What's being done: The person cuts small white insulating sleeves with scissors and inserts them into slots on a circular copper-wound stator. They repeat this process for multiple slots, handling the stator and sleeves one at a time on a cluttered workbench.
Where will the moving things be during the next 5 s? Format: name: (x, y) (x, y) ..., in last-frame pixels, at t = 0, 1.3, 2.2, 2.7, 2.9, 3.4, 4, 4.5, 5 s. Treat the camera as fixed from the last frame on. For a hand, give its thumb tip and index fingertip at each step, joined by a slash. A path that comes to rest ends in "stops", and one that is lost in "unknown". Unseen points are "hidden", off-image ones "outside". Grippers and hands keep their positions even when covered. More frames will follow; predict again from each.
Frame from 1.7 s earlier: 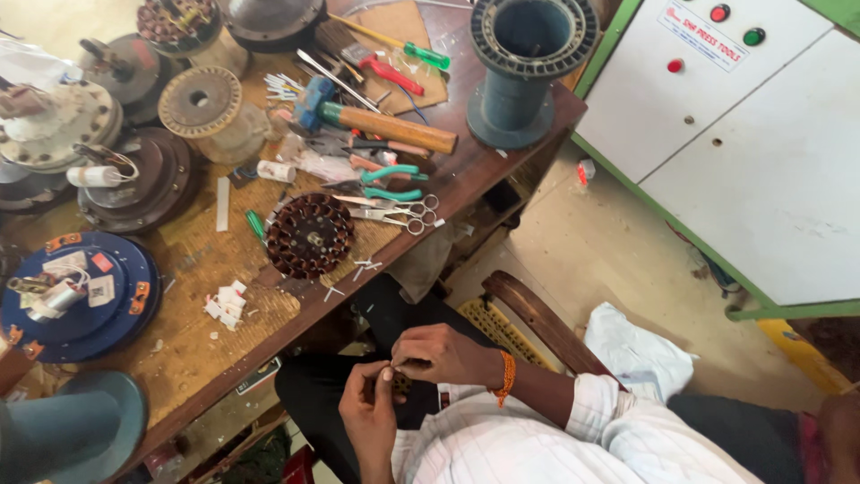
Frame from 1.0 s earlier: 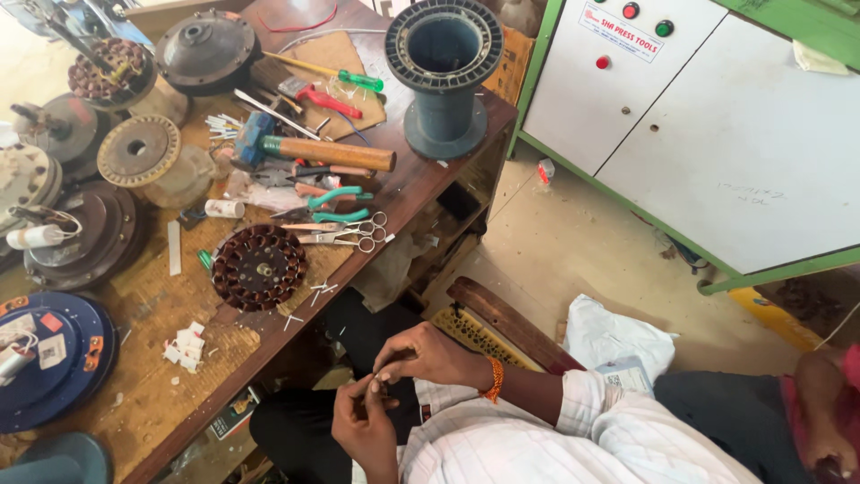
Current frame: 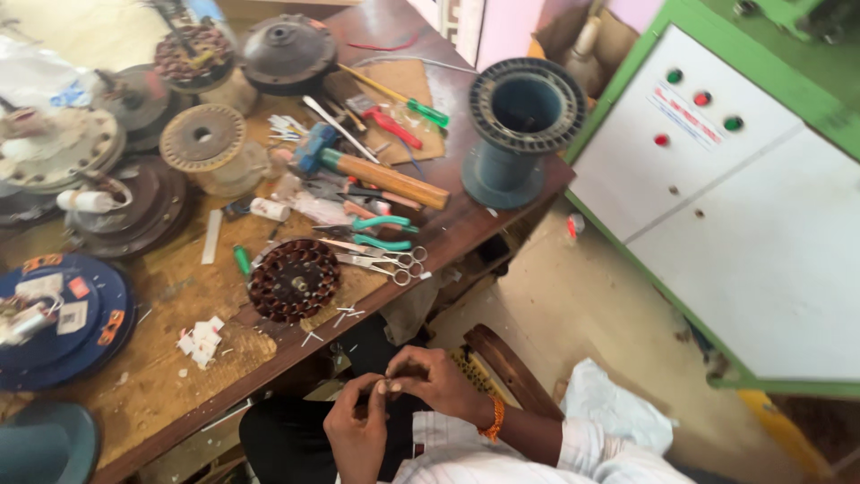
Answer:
copper-wound circular stator: (293, 281) (293, 281) (331, 268) (325, 269) (322, 272) (323, 268) (329, 264) (330, 257) (331, 250)
small white insulating sleeve: (387, 383) (419, 338) (361, 256) (344, 261) (340, 264) (337, 263) (328, 265) (316, 267) (312, 264)
left hand: (381, 383)/(380, 379) (366, 357)/(351, 339) (336, 278)/(307, 247) (332, 279)/(304, 253) (323, 282)/(305, 259) (331, 279)/(305, 253) (330, 274)/(317, 253) (330, 275)/(314, 253) (329, 265)/(310, 250)
right hand: (392, 384)/(392, 377) (421, 336)/(418, 331) (363, 250)/(367, 246) (350, 255)/(348, 254) (347, 254)/(342, 255) (343, 254)/(338, 255) (337, 259)/(333, 256) (331, 264)/(318, 264) (327, 263)/(312, 263)

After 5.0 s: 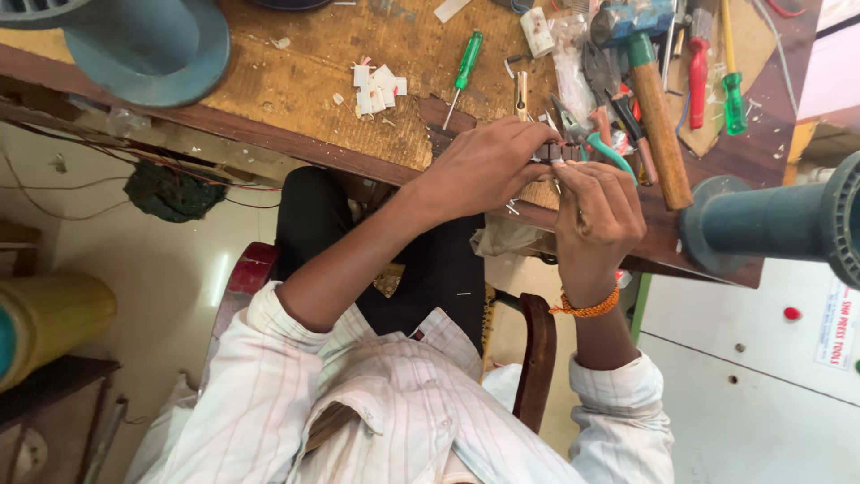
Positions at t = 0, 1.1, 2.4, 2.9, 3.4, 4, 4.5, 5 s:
copper-wound circular stator: (551, 153) (542, 190) (526, 193) (523, 195) (526, 181) (516, 154) (522, 125) (515, 135)
small white insulating sleeve: (555, 161) (545, 205) (536, 208) hidden hidden hidden hidden hidden
small white insulating sleeve: hidden hidden hidden hidden hidden hidden (361, 68) (421, 211)
left hand: (550, 171)/(547, 139) (539, 211)/(540, 168) (537, 213)/(523, 174) (536, 210)/(519, 181) (526, 202)/(520, 156) (336, 88)/(327, 84) (360, 62)/(360, 42) (420, 219)/(414, 202)
right hand: (562, 174)/(562, 164) (536, 207)/(563, 169) (535, 202)/(550, 177) (533, 198)/(546, 182) (525, 195)/(566, 160) (549, 169)/(554, 136) (539, 123)/(552, 74) (444, 224)/(438, 206)

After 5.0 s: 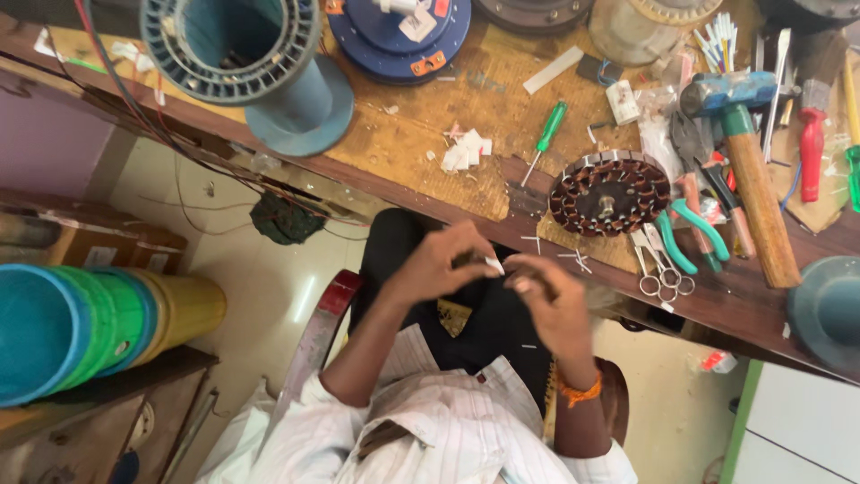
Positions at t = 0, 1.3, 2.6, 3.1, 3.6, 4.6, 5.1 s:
long steel scissors: (645, 265) (645, 265) (618, 277) (662, 339) (549, 369) (529, 356) (602, 356)
small white insulating sleeve: (494, 266) (474, 328) (482, 315) (491, 301) (552, 315) (527, 309) (507, 343)
left hand: (493, 273)/(489, 257) (476, 328)/(482, 324) (485, 313)/(495, 309) (490, 296)/(494, 290) (551, 307)/(552, 304) (525, 297)/(523, 300) (505, 347)/(510, 315)
right hand: (516, 281)/(512, 263) (670, 302)/(681, 293) (613, 312)/(644, 279) (629, 351)/(660, 310) (517, 434)/(505, 372) (506, 422)/(504, 398) (530, 374)/(542, 339)

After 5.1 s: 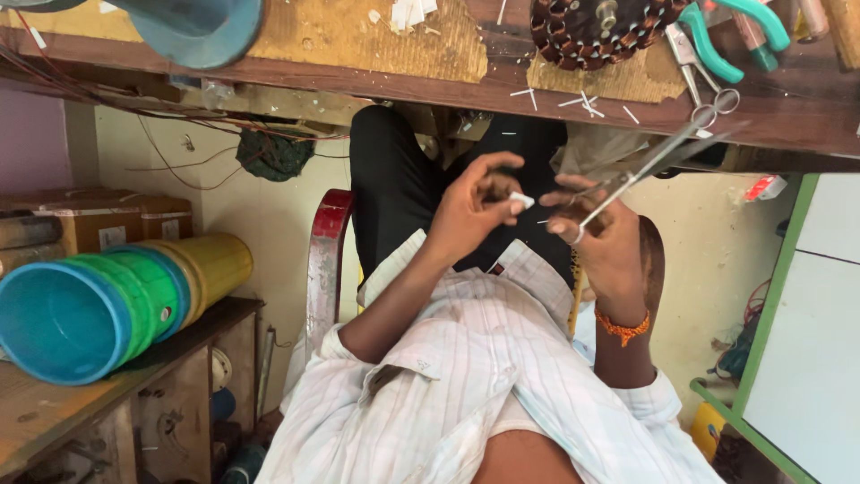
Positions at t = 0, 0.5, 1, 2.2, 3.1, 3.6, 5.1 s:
long steel scissors: (632, 181) (597, 181) (570, 171) (585, 147) (529, 168) (504, 188) (538, 191)
small white insulating sleeve: (521, 200) (525, 226) (526, 209) (503, 159) (495, 158) (490, 134) (521, 144)
left hand: (520, 205)/(519, 168) (523, 220)/(527, 213) (525, 203)/(531, 200) (511, 156)/(518, 162) (506, 149)/(513, 154) (494, 124)/(503, 124) (518, 133)/(518, 130)
right hand: (552, 225)/(561, 187) (537, 231)/(542, 210) (525, 212)/(537, 191) (528, 194)/(537, 171) (504, 219)/(510, 190) (494, 237)/(507, 209) (525, 270)/(512, 231)

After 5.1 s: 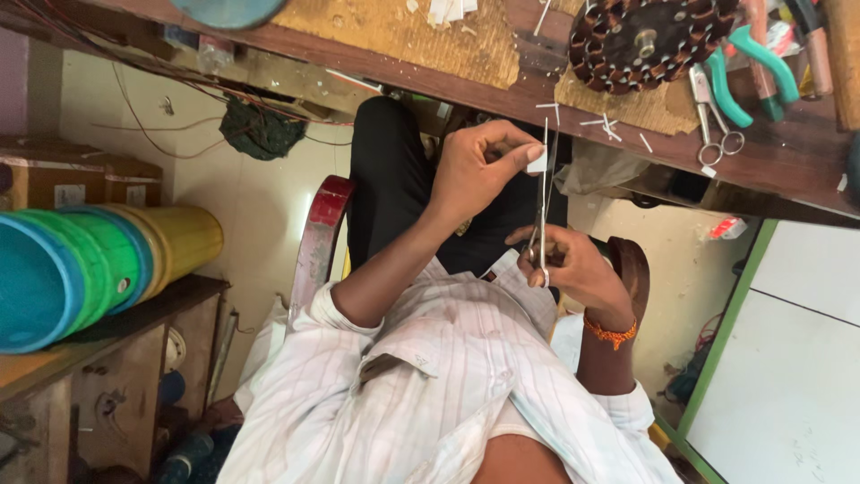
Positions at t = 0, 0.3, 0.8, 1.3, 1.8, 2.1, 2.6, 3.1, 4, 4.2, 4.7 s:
long steel scissors: (543, 208) (546, 210) (545, 206) (549, 214) (545, 215) (542, 218) (598, 199) (595, 185) (537, 218) stops
small white insulating sleeve: (537, 161) (539, 162) (534, 158) (541, 161) (537, 164) (530, 166) (528, 167) (506, 190) (530, 163) (525, 164) (522, 164)
left hand: (536, 150)/(535, 147) (536, 151)/(535, 150) (534, 148)/(534, 149) (540, 150)/(540, 151) (536, 153)/(533, 156) (529, 153)/(529, 156) (515, 153)/(521, 159) (507, 182)/(523, 166) (521, 158)/(525, 160) (517, 157)/(521, 161) (517, 157)/(518, 162)
right hand: (524, 284)/(512, 244) (527, 285)/(516, 248) (530, 279)/(522, 259) (533, 295)/(519, 255) (533, 287)/(524, 265) (531, 289)/(526, 271) (563, 269)/(545, 229) (544, 251)/(545, 216) (520, 288)/(513, 248) (524, 289)/(516, 254) (525, 288)/(520, 265)

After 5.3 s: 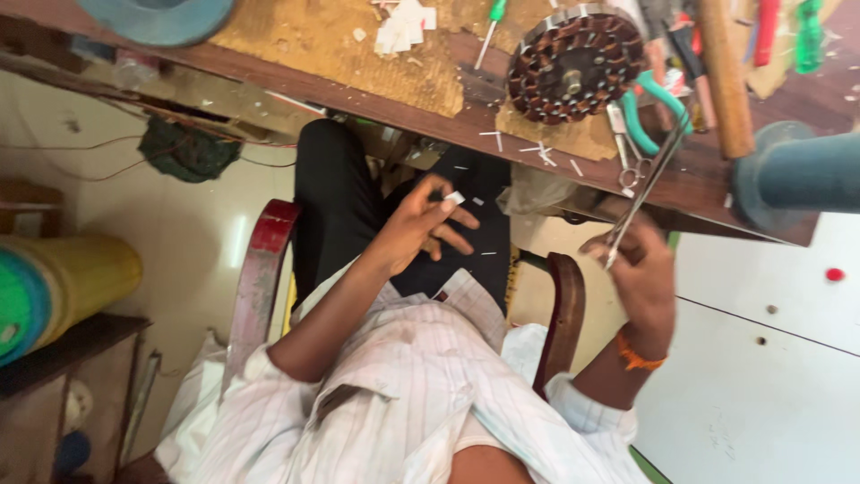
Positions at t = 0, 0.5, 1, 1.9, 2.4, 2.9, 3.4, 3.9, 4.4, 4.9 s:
long steel scissors: (642, 195) (625, 140) (605, 131) stops
small white insulating sleeve: (454, 199) (450, 224) (468, 196) (470, 209) (462, 196) (475, 198) (469, 202) (464, 216) (466, 221) (467, 210)
left hand: (452, 199)/(451, 196) (460, 219)/(460, 209) (472, 192)/(475, 188) (471, 201)/(475, 201) (458, 197)/(457, 194) (477, 195)/(478, 189) (463, 203)/(463, 196) (457, 211)/(458, 207) (461, 215)/(461, 217) (459, 212)/(461, 207)
right hand: (594, 252)/(611, 208) (630, 142)/(646, 129) (505, 194)/(499, 168) (479, 212)/(484, 208) (466, 196)/(464, 189) (481, 199)/(481, 195) (475, 202)/(478, 193) (468, 219)/(476, 215) (475, 227)/(478, 221) (476, 210)/(472, 205)

